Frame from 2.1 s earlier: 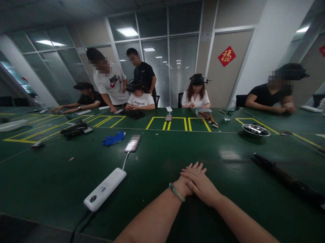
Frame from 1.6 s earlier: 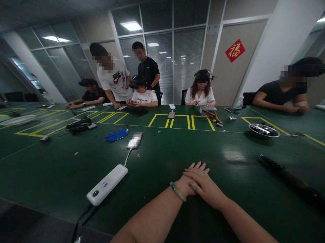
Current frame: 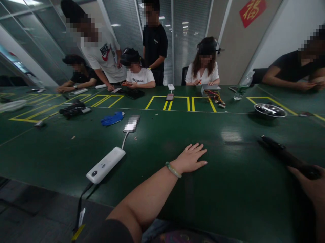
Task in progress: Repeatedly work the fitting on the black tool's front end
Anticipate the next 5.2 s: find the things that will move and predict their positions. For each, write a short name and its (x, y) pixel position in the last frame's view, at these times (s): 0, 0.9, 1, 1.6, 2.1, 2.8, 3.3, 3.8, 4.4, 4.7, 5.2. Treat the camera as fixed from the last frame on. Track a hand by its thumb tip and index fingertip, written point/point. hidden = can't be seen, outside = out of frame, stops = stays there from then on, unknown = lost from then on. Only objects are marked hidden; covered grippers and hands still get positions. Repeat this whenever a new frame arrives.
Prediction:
black corded electric screwdriver: hidden (254, 153) (234, 151) (178, 149) (180, 151) stops

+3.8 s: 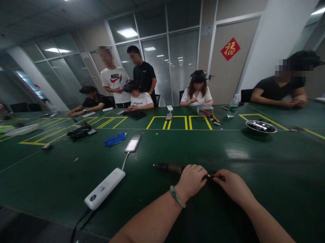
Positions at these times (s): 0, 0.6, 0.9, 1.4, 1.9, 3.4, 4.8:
black corded electric screwdriver: (180, 170) (180, 169) (180, 170) (180, 170) (180, 170) (180, 170) (222, 166)
left hand: (207, 179)/(206, 177) (207, 178)/(206, 176) (207, 178)/(207, 176) (207, 178)/(207, 175) (207, 179)/(207, 176) (207, 179)/(206, 176) (200, 171)/(202, 162)
right hand: (216, 178)/(214, 179) (215, 178)/(215, 179) (215, 179)/(214, 180) (214, 179)/(213, 179) (213, 178)/(212, 178) (213, 178)/(211, 178) (256, 171)/(253, 172)

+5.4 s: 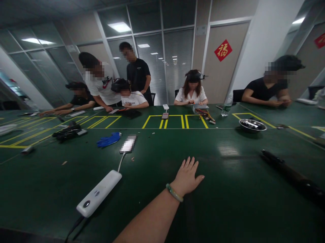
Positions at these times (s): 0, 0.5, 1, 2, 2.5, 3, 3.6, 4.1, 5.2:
black corded electric screwdriver: (294, 177) (294, 177) (294, 177) hidden hidden (268, 169) (175, 169) (175, 168) (179, 168)

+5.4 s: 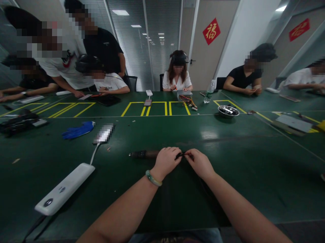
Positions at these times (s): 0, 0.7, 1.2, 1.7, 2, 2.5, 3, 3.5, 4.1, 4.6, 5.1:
black corded electric screwdriver: (155, 155) (154, 154) (154, 155) (152, 156) (150, 156) (151, 155) (152, 154) (151, 154) stops

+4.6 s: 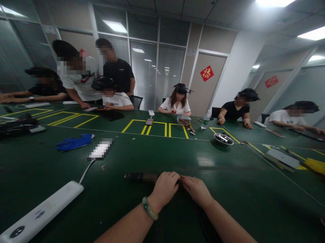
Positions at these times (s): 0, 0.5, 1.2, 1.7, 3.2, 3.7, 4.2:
black corded electric screwdriver: (152, 178) (153, 179) (156, 179) (156, 179) (211, 176) (268, 202) (268, 202)
right hand: (184, 183)/(180, 180) (184, 183)/(180, 181) (185, 183)/(182, 181) (185, 183)/(182, 182) (238, 188)/(239, 189) unknown

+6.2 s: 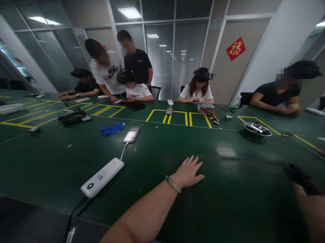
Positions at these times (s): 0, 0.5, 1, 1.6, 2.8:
left hand: (205, 177)/(204, 162) (206, 177)/(204, 163) (208, 176)/(207, 156) (200, 159)/(201, 152) (203, 171)/(202, 165)

